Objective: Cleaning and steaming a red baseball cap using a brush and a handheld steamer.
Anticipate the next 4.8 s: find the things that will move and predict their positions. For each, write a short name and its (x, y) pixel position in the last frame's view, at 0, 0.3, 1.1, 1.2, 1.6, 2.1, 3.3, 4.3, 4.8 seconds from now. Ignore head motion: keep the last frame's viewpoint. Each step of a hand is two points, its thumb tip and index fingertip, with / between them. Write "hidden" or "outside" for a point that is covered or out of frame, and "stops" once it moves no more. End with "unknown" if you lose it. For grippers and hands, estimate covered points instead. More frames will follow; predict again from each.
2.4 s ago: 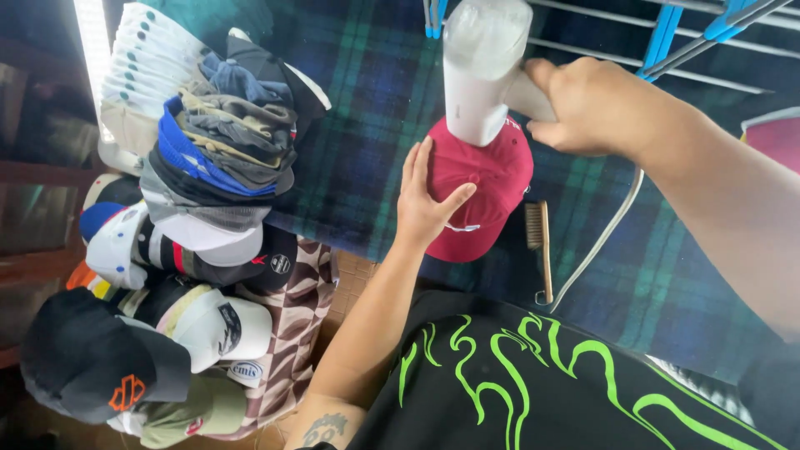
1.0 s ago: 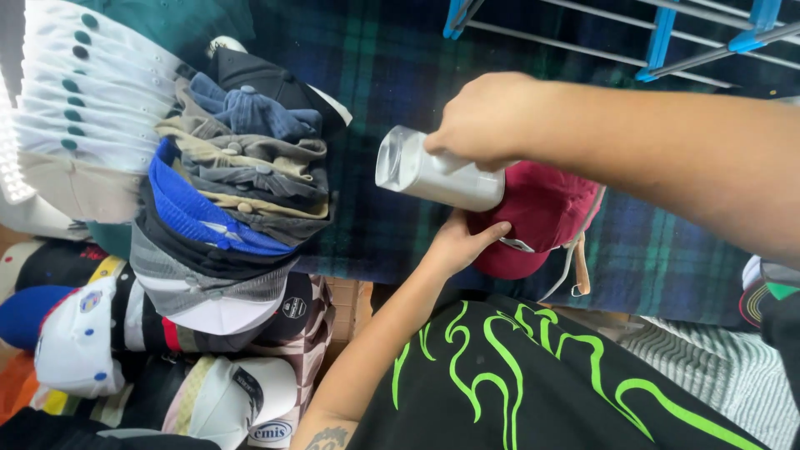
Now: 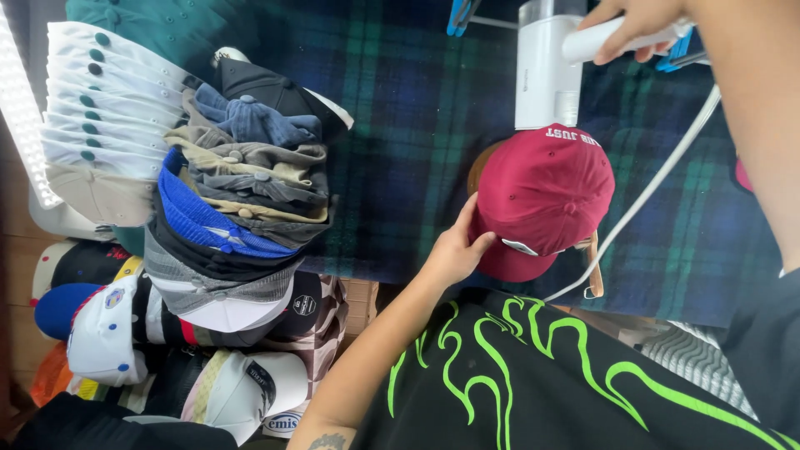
red baseball cap with white lettering: (541, 200) (542, 197) (514, 189) (512, 189) (520, 190) (529, 189) (538, 199) (543, 208) (536, 198)
white handheld steamer: (552, 65) (623, 78) (640, 180) (646, 171) (637, 217) (639, 235) (532, 295) (449, 243) (456, 254)
left hand: (492, 234)/(478, 190) (489, 233)/(476, 199) (486, 234)/(482, 235) (486, 234)/(481, 234) (492, 235)/(486, 234) (492, 238)/(488, 235) (491, 245)/(485, 251) (434, 233)/(441, 221) (423, 239)/(433, 240)
right hand: (598, 63)/(583, 26) (670, 107)/(667, 68) (632, 228)/(639, 205) (639, 218)/(646, 194) (635, 258)/(631, 241) (635, 275)/(625, 256) (477, 316)/(491, 294) (419, 278)/(447, 246) (450, 294)/(462, 270)

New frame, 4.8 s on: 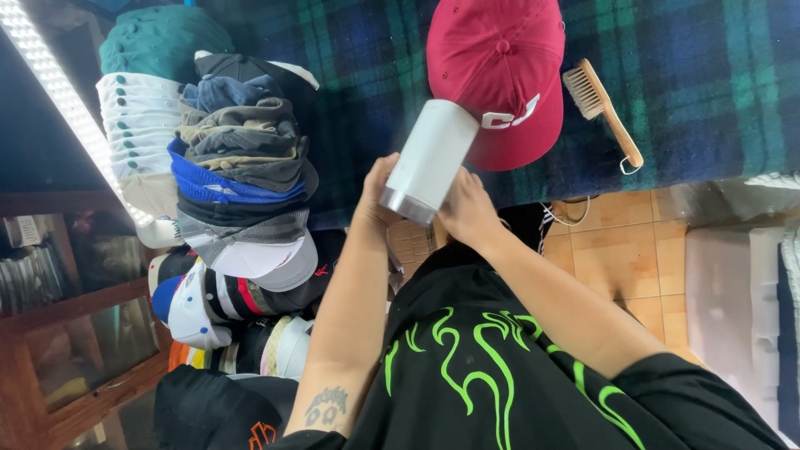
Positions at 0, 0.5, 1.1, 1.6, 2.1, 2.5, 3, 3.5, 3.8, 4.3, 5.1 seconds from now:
red baseball cap with white lettering: (498, 75) (494, 50) (497, 41) (491, 52) (488, 40) (485, 28) (491, 68) (493, 85) (495, 50) (496, 58) (496, 68)
white handheld steamer: (429, 160) (527, 167) (624, 78) outside outside outside outside outside (456, 73) (490, 178) (451, 154)
left hand: (396, 158)/(413, 159) (514, 165)/(509, 134) (590, 86)/(572, 90) (605, 43)/(574, 40) (570, 75)/(571, 62) (517, 50)/(460, 30) (514, 73)/(424, 36) (446, 134)/(450, 120) (451, 144)/(468, 131) (426, 140)/(472, 135) (414, 151)/(460, 143)
right hand: (439, 203)/(440, 174) (519, 203)/(528, 183) (581, 116)/(599, 98) (612, 42)/(613, 21) (645, 32)/(640, 16) (620, 3)/outside (536, 8)/outside (487, 15)/outside (501, 109)/(512, 60) (524, 209)/(514, 149) (475, 190)/(482, 126)

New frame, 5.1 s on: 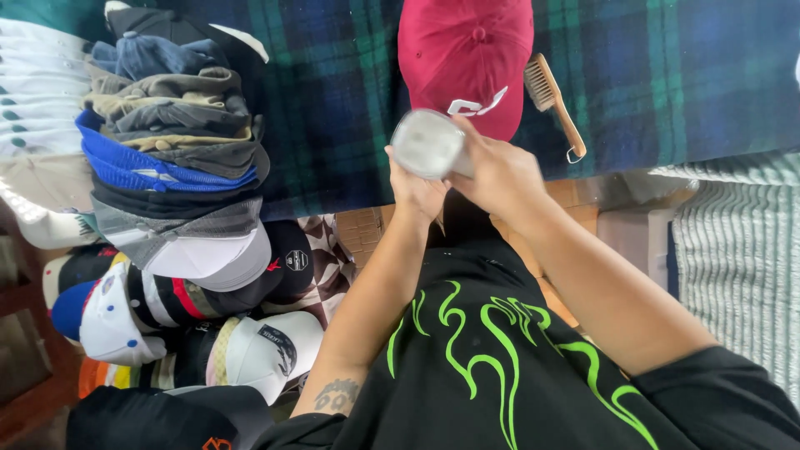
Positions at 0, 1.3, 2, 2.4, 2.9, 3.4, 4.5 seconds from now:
red baseball cap with white lettering: (466, 60) (462, 61) (460, 53) (456, 63) (461, 67) (461, 65) outside
white handheld steamer: (430, 145) (555, 143) (593, 103) (633, 39) outside (642, 9) (642, 9)
left hand: (383, 140)/(428, 134) (428, 124)/(433, 137) (428, 124)/(431, 137) (426, 130)/(428, 141) (421, 106)/(411, 95) (423, 114)/(404, 94) outside
right hand: (449, 181)/(456, 118) (522, 179)/(552, 193) (548, 147)/(566, 162) (597, 94)/(599, 97) (595, 45)/(593, 61) (529, 99)/(524, 79) outside

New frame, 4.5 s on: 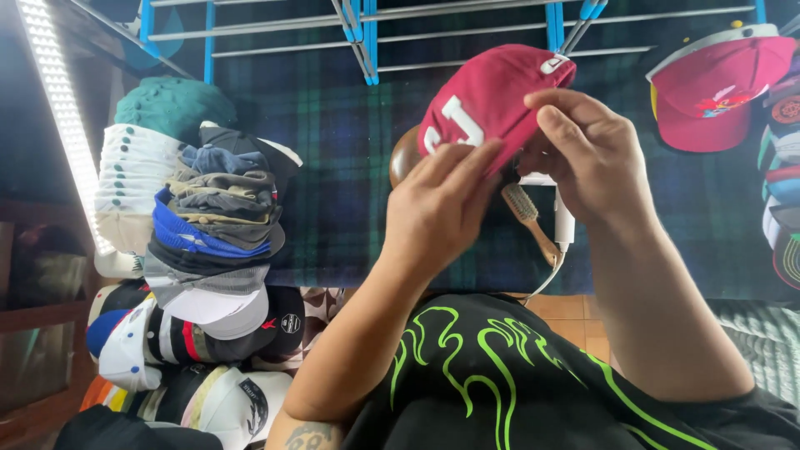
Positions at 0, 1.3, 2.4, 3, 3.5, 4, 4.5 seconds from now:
red baseball cap with white lettering: (494, 106) (439, 127) (399, 97) (401, 95) (429, 92) (438, 78) (429, 87)
white handheld steamer: (560, 200) (560, 200) (543, 160) (563, 148) (600, 84) (569, 134) (576, 91)
left hand: (494, 172)/(499, 140) (432, 185)/(437, 178) (416, 177)/(420, 163) (417, 176)/(421, 166) (437, 176)/(437, 160) (454, 162)/(457, 150) (454, 162)/(450, 141)
right hand: (541, 114)/(527, 104) (566, 196)/(589, 194) (525, 223)/(555, 196) (550, 211)/(575, 180) (583, 157)/(616, 144) (583, 195)/(607, 181) (580, 162)/(592, 131)

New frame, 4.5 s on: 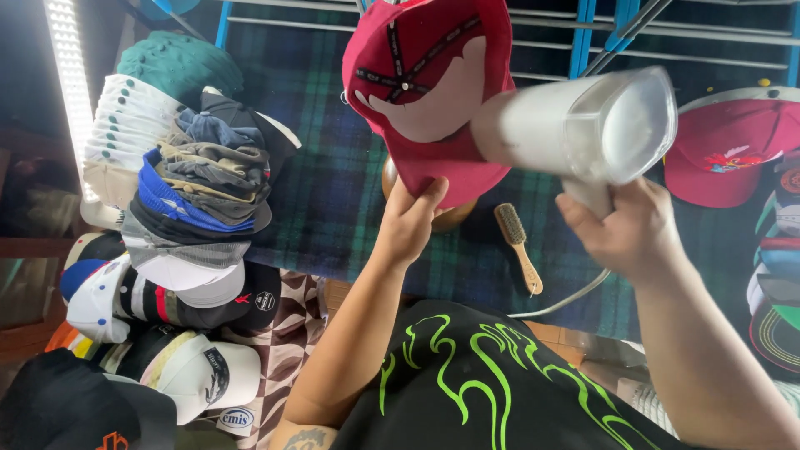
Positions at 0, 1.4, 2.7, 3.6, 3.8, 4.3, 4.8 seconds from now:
red baseball cap with white lettering: (429, 98) (413, 74) (345, 120) (409, 123) (443, 119) (494, 93) (510, 118)
white handheld steamer: (578, 129) (462, 146) (440, 194) (569, 201) (595, 196) (563, 194) (581, 197)
left hand: (441, 179)/(442, 155) (393, 188)/(403, 142) (350, 209)/(354, 180) (393, 217)/(397, 191) (405, 212)/(410, 188) (432, 180)/(438, 164) (485, 184)/(487, 178)
right hand: (568, 201)/(587, 172) (464, 226)/(486, 196) (416, 255)/(443, 250) (533, 245)/(539, 249) (570, 232)/(570, 230) (550, 216)/(550, 222) (493, 237)/(544, 162)

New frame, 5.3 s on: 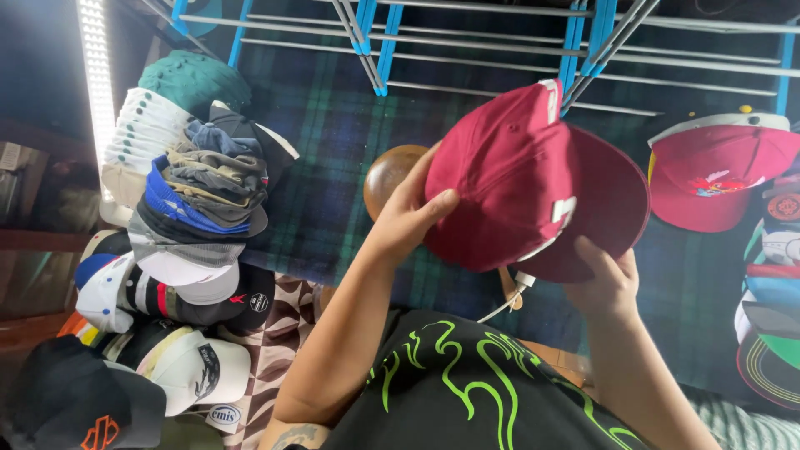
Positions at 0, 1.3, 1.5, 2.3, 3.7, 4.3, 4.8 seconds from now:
red baseball cap with white lettering: (531, 185) (483, 148) (451, 147) outside outside outside outside
left hand: (458, 192)/(446, 139) (482, 105)/(491, 78) (434, 104)/(451, 88) outside outside outside outside
right hand: (574, 235)/(587, 226) (503, 185)/(491, 124) (495, 199)/(483, 169) outside outside outside outside

